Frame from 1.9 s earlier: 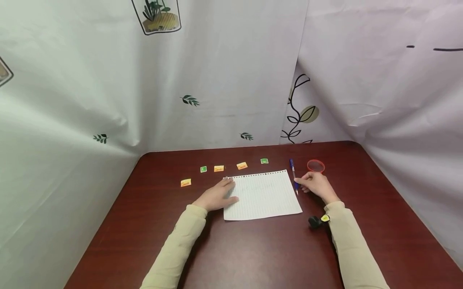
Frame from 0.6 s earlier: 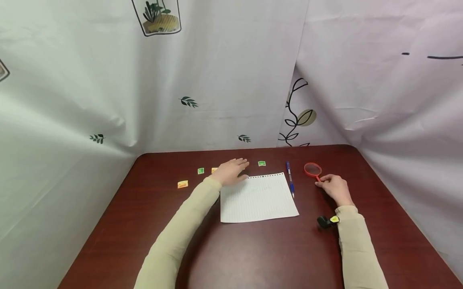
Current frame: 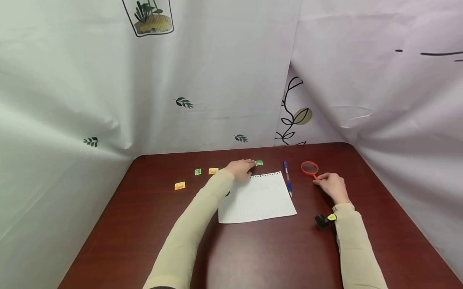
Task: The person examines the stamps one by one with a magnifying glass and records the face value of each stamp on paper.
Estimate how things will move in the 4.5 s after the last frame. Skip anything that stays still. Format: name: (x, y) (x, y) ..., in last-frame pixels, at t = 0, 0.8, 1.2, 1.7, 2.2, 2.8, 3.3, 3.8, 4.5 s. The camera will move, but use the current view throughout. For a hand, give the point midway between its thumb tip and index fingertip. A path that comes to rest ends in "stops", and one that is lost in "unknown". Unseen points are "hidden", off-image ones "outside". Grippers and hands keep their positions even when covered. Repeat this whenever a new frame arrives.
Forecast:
red magnifying glass: (311, 170) (309, 170) (301, 161) (276, 161) (266, 168) (265, 169) (268, 164) (288, 155) (302, 159)
right hand: (315, 183) (315, 181) (306, 173) (283, 173) (273, 179) (271, 180) (276, 176) (294, 167) (307, 172)

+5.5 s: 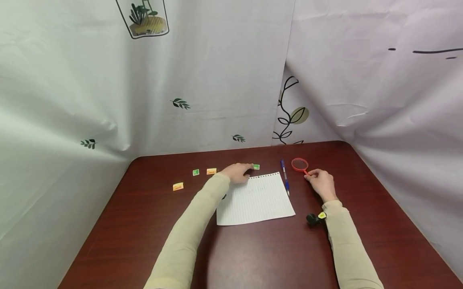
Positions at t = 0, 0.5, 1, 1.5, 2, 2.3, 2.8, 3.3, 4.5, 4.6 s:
left hand: (249, 172) (248, 171) (239, 166) (220, 165) (212, 176) (214, 182) (217, 191) (219, 195) unknown
right hand: (307, 177) (305, 177) (306, 175) (305, 171) (296, 176) (294, 179) (288, 183) stops

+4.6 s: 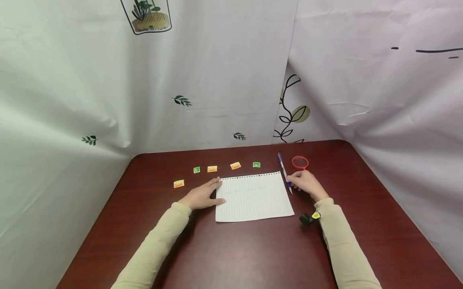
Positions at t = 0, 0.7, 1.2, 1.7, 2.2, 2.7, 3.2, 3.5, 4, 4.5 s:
blue ballpoint pen: (285, 173) (294, 161) (299, 164) (289, 171) stops
right hand: (286, 182) (290, 172) (287, 171) (278, 179) (278, 181) (279, 179) stops

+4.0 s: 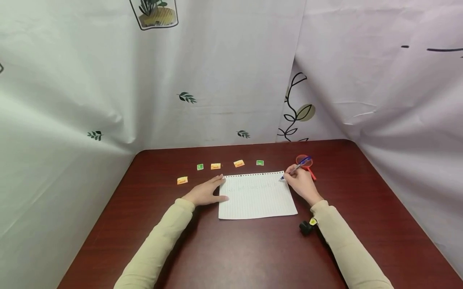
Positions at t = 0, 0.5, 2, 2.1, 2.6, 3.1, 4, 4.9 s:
blue ballpoint pen: (296, 168) (294, 169) (296, 171) (296, 171) (295, 170) (293, 171) (309, 163) (304, 179)
right hand: (285, 176) (284, 176) (286, 179) (286, 179) (283, 178) (282, 179) (296, 166) (293, 178)

